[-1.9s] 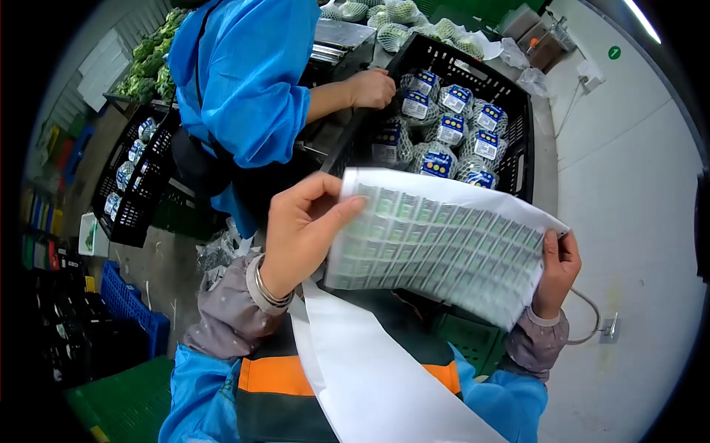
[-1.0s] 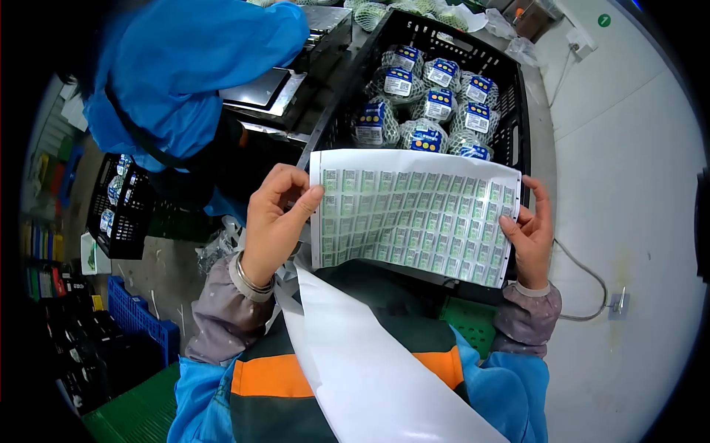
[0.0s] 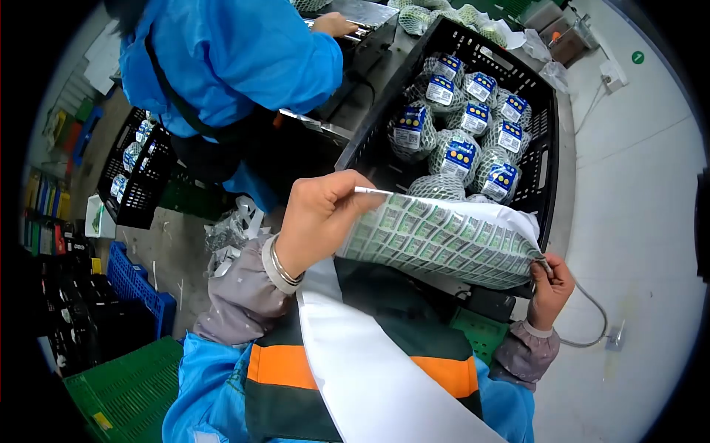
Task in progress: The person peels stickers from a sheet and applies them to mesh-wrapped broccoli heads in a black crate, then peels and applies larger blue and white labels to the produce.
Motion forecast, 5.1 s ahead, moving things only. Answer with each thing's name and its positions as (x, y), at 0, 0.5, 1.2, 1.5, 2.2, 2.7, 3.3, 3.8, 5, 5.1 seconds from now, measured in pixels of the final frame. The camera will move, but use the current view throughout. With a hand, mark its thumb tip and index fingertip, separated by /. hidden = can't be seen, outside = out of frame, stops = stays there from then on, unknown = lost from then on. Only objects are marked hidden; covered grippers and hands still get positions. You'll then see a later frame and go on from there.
sheet of green stickers: (444, 238) (448, 257) (337, 240) (330, 257) (411, 285) (445, 309) (438, 312) (388, 291) (402, 273) (436, 242)
small green sticker: hidden hidden hidden hidden (403, 239) (516, 200) (507, 199) hidden hidden hidden
left hand: (376, 197)/(374, 197) (406, 233)/(417, 220) (225, 279)/(242, 267) (237, 307)/(256, 291) (379, 257)/(398, 242) (363, 308)/(377, 302) (350, 311)/(375, 308) (368, 247)/(365, 236) (355, 227)/(356, 214) (329, 221)/(323, 168)
right hand: (532, 265)/(538, 257) (495, 233)/(511, 192) (417, 95)/(417, 97) (414, 100)/(420, 96) (419, 262)/(419, 231) (525, 200)/(525, 199) (505, 202)/(512, 205) (407, 274)/(391, 244) (449, 243)/(446, 170) (473, 206)/(478, 139)

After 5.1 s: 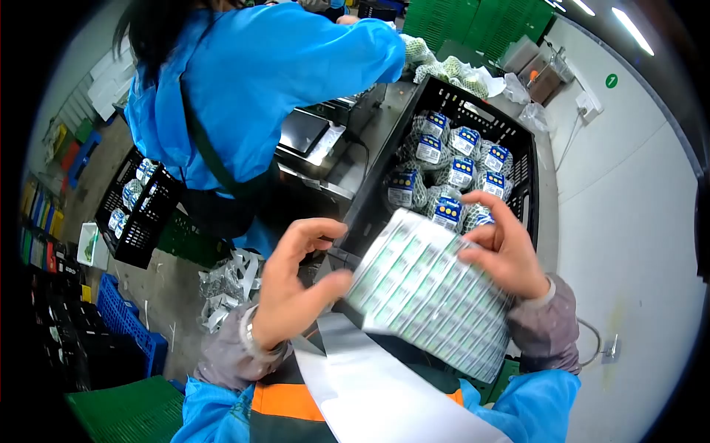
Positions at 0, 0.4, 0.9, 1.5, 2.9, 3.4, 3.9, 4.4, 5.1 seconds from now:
sheet of green stickers: (433, 290) (436, 277) (536, 273) (540, 287) hidden hidden hidden hidden hidden
white-backed strip of blue labels: (377, 388) (320, 328) (414, 412) (360, 311) (259, 365) (279, 359) (275, 354) (272, 353) (318, 312)
small green sticker: hidden hidden hidden hidden (503, 212) (516, 201) (507, 208) (420, 218) (346, 272)
left hand: (352, 279)/(344, 236) (361, 438)/(383, 437) (372, 414)/(398, 396) (419, 383)/(433, 379) (256, 366)/(251, 367) (279, 359)/(274, 360) (276, 354)/(272, 354) (277, 357)/(274, 355) (317, 275)/(321, 266)
right hand: (462, 258)/(464, 203) (447, 239)/(448, 208) (550, 250)/(556, 208) (549, 291)/(561, 292) (508, 212)/(508, 210) (519, 208)/(518, 205) (511, 210)/(511, 208) (429, 218)/(429, 218) (356, 275)/(356, 268)

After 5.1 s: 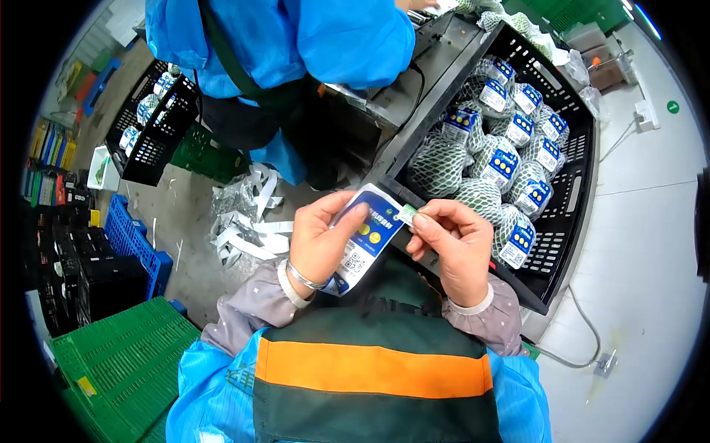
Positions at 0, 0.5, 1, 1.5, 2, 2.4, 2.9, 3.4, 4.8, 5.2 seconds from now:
sheet of green stickers: hidden hidden hidden hidden hidden hidden hidden hidden (432, 231) (369, 228)
white-backed strip of blue labels: (353, 253) (355, 264) (350, 264) (343, 252) (226, 267) (351, 265) (299, 253) (389, 387) (376, 379) (376, 379)
small green sticker: (407, 214) (379, 210) (396, 223) (507, 167) hidden hidden hidden hidden hidden hidden
blue and white label: (364, 235) (363, 248) (381, 246) (501, 195) (481, 206) stops
blue and white label: hidden hidden hidden (386, 245) (381, 239) (376, 233) (452, 163) (456, 168) stops
left hand: (367, 210)/(372, 199) (366, 215)/(372, 211) (383, 227)/(372, 236) (366, 272)/(362, 257) (226, 269)/(227, 260) (377, 232)/(368, 228) (310, 268)/(313, 253) (443, 393)/(478, 373) (352, 267)/(359, 181) (312, 234)/(305, 205)
right hand: (421, 221)/(419, 211) (389, 216)/(388, 210) (397, 241)/(401, 221) (498, 184)/(502, 173) (476, 204)/(486, 184) (407, 247)/(398, 235) (462, 161)/(472, 144) (514, 174)/(521, 147) (578, 225)/(578, 194) (571, 181)/(583, 125)

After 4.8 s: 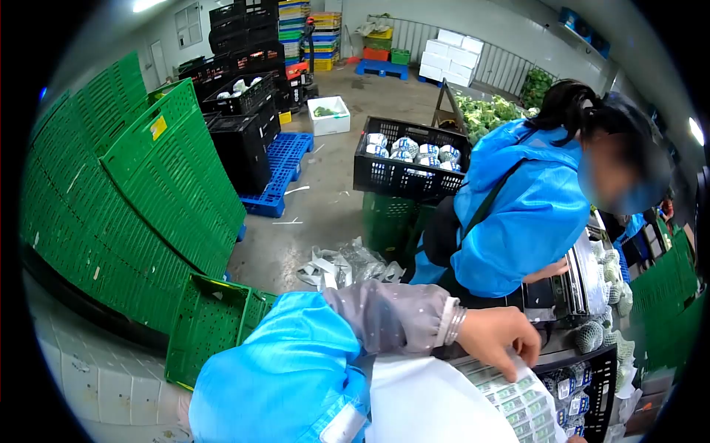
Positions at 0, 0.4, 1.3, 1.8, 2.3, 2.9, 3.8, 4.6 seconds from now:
sheet of green stickers: (513, 401) (478, 390) (418, 417) (399, 395) (410, 415) (431, 392) (433, 399) (417, 406)
small green sticker: hidden hidden hidden (535, 429) (524, 392) hidden hidden hidden
left hand: (497, 382)/(526, 360) (483, 358)/(491, 347) (490, 402)/(494, 397) (444, 337)/(456, 356) (455, 362)/(461, 372) (503, 377)/(505, 372) (494, 370)/(495, 369) (480, 384)/(471, 378)
right hand: outside/(565, 437) (569, 426)/(594, 407) (508, 417)/(519, 410) (542, 432)/(539, 431) (523, 392)/(521, 394) (496, 408)/(507, 395) (523, 442)/(530, 439) (499, 402)/(502, 396)

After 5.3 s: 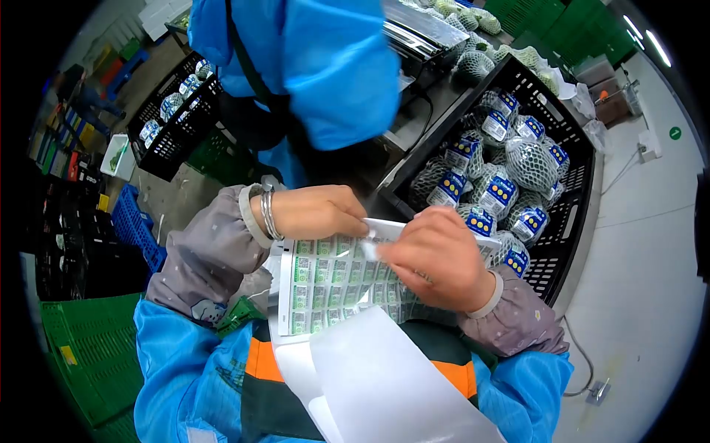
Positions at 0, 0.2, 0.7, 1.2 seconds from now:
sheet of green stickers: (361, 282) (374, 279) (393, 264) (568, 304)
white-backed strip of blue labels: (383, 382) (383, 382) (383, 382) (340, 286)
small green sticker: (371, 249) (414, 181) (521, 161) (616, 300)
left hand: (366, 233)/(350, 243) (369, 234)/(351, 245) (410, 217)/(398, 213) outside/(500, 408)
right hand: (406, 251)/(391, 233) (420, 234)/(421, 193) (491, 255)/(547, 168) (589, 317)/(618, 302)

